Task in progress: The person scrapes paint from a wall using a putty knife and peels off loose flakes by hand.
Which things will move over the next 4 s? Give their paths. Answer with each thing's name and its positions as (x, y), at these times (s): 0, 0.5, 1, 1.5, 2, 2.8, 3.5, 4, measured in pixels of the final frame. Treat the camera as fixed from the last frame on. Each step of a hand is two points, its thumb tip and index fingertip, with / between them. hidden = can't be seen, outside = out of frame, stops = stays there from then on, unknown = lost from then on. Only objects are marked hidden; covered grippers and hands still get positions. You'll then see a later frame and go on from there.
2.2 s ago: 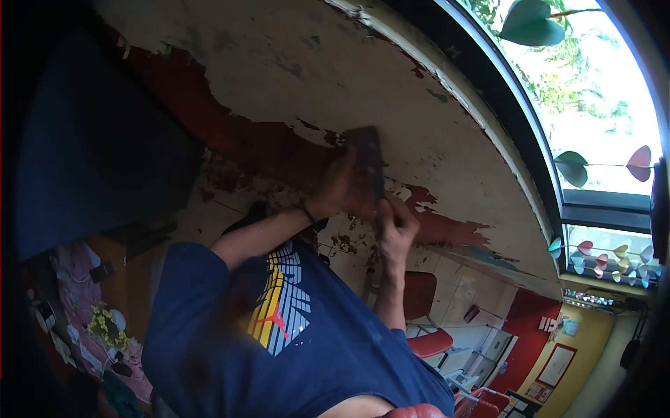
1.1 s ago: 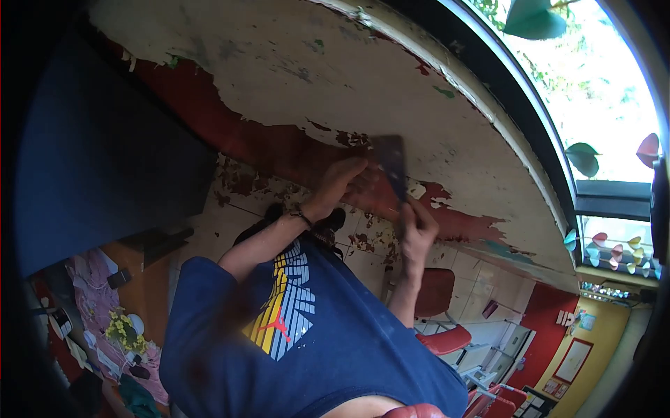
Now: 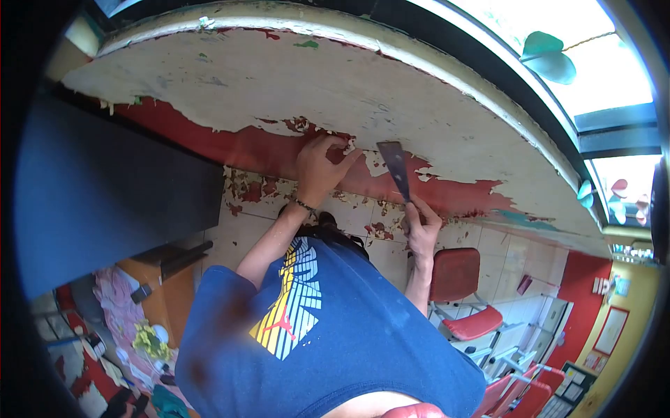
metal putty knife with pale green handle: (399, 175) (392, 164) (376, 166) (379, 163) (382, 164) (380, 166) (374, 166) (374, 165)
left hand: (355, 150)/(345, 143) (353, 151)/(344, 153) (362, 161)/(371, 167) (364, 150)/(379, 157) (362, 146)/(379, 153) (363, 152)/(379, 159) (359, 151)/(375, 160) (355, 150)/(374, 158)
right hand: (408, 205)/(407, 194) (410, 192)/(407, 183) (390, 192)/(387, 184) (392, 192)/(386, 185) (395, 194)/(390, 185) (394, 194)/(387, 184) (387, 195)/(382, 185) (383, 191)/(378, 181)

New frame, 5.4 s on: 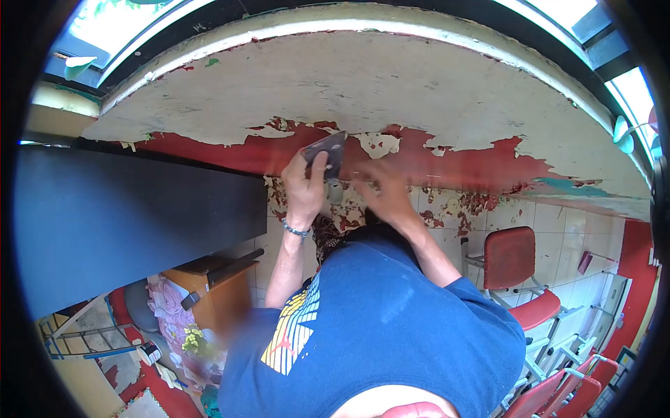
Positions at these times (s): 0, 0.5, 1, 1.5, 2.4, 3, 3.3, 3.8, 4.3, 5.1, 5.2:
metal putty knife with pale green handle: (331, 163) (337, 173) (352, 193) (348, 200) (357, 204) (345, 205) (356, 207) (344, 205) (333, 206) (337, 164) (337, 175)
left hand: (323, 154)/(324, 147) (331, 165)/(334, 159) (347, 186)/(347, 180) (342, 192)/(342, 186) (352, 197)/(354, 190) (340, 198)/(341, 192) (352, 202)/(353, 195) (339, 200)/(341, 193) (327, 201)/(329, 196) (331, 149)/(330, 146) (331, 162)/(331, 158)
right hand: (360, 178)/(361, 166) (402, 155)/(386, 136) (396, 152)/(383, 135) (400, 150)/(382, 126) (402, 140)/(399, 134) (409, 141)/(401, 131) (401, 142)/(395, 134) (403, 141)/(397, 132) (395, 154)/(394, 142) (383, 151)/(384, 150) (388, 141)/(392, 142)

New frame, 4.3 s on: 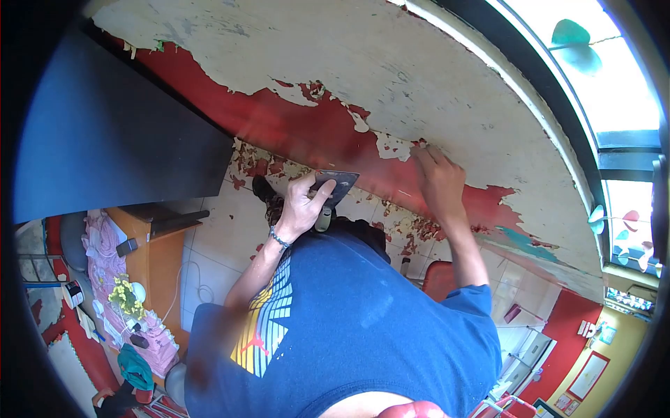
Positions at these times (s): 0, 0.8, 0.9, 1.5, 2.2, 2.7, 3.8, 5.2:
metal putty knife with pale green handle: (335, 192) (365, 153) (355, 164) (325, 160) (299, 151) (298, 147) (302, 156) (281, 150)
left hand: (333, 185)/(333, 181) (366, 137)/(363, 134) (356, 149)/(354, 146) (328, 148)/(322, 150) (306, 136)/(306, 138) (304, 126)/(306, 129) (309, 135)/(311, 139) (285, 129)/(289, 133)
right hand: (414, 165)/(418, 155) (402, 158)/(400, 157) (411, 151)/(410, 153) (407, 151)/(397, 164) (405, 140)/(398, 152) (398, 151)/(388, 165) (407, 148)/(414, 150) (413, 164)/(419, 170)

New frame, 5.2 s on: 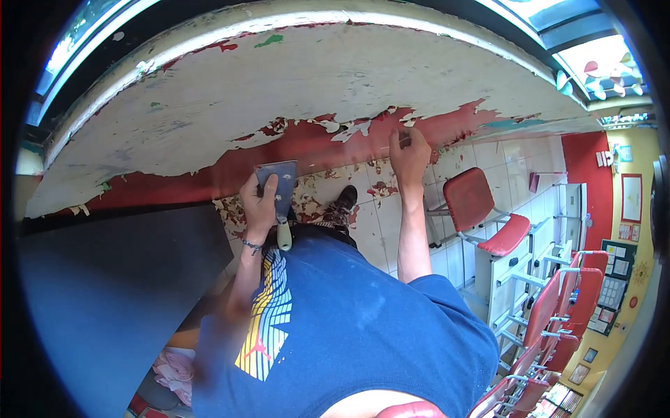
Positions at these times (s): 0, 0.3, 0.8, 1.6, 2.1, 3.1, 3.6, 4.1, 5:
metal putty knife with pale green handle: (282, 194) (287, 195) (272, 195) (329, 139) (341, 130) (330, 133) (341, 129) (334, 132) (351, 129)
left hand: (273, 175)/(277, 175) (279, 175)/(283, 175) (263, 176)/(267, 176) (349, 137)/(340, 132) (350, 138)/(333, 139) (341, 139)/(318, 151) (352, 138)/(328, 147) (347, 139)/(326, 152) (361, 136)/(340, 144)
right hand: (392, 130)/(399, 131) (378, 119)/(386, 119) (392, 147)/(391, 152) (315, 166)/(299, 161) (308, 146)/(300, 143) (315, 151)/(302, 147) (320, 149)/(304, 144) (324, 153)/(300, 152) (344, 150)/(312, 147)

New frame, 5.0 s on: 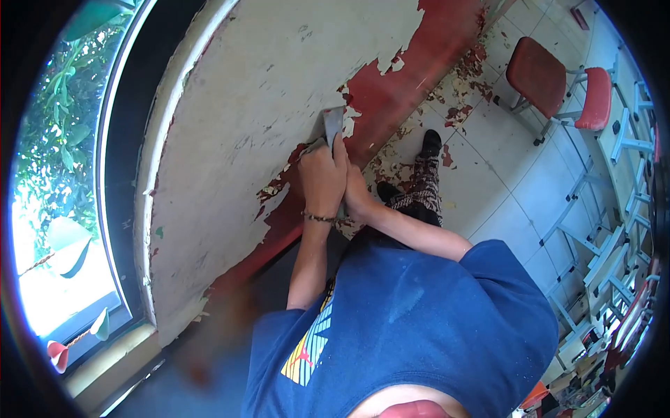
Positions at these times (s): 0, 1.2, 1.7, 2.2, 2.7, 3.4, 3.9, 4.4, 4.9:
metal putty knife with pale green handle: (333, 134) (320, 155) (323, 149) (336, 130) (326, 144) (331, 137) (334, 130) (325, 144) (334, 132)
left hand: (341, 138)/(334, 156) (330, 159)/(328, 174) (333, 152)/(327, 173) (340, 138)/(333, 154) (337, 145)/(334, 166) (338, 143)/(332, 163) (344, 134)/(335, 159) (335, 145)/(331, 168) (343, 134)/(334, 158)
right hand: (344, 157)/(315, 176) (334, 168)/(313, 194) (340, 163)/(314, 185) (348, 150)/(321, 170) (344, 158)/(321, 181) (344, 157)/(321, 182) (349, 154)/(321, 174) (342, 158)/(318, 186) (348, 150)/(325, 174)

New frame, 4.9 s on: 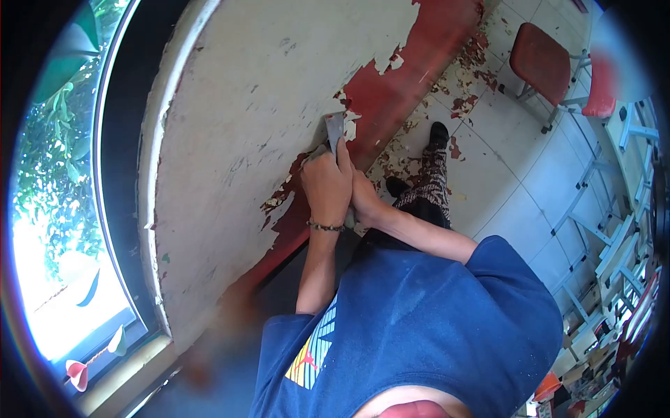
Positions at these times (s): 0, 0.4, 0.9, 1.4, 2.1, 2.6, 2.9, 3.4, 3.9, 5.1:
metal putty knife with pale green handle: (335, 138) (336, 138) (338, 133) (332, 141) (341, 126) (332, 137) (334, 135) (342, 114) (333, 134) (340, 125)
left hand: (343, 140)/(337, 165) (348, 139)/(341, 164) (348, 134)/(344, 158) (343, 139)/(345, 158) (346, 128)/(346, 147) (337, 140)/(341, 155) (337, 139)/(346, 152) (343, 125)/(345, 143) (338, 132)/(340, 152) (340, 136)/(343, 158)
right hand: (351, 155)/(328, 181) (352, 152)/(328, 175) (355, 147)/(334, 175) (354, 148)/(332, 168) (358, 139)/(338, 150) (354, 144)/(341, 146) (355, 141)/(344, 139) (357, 134)/(338, 146) (350, 143)/(335, 154) (355, 142)/(339, 149)

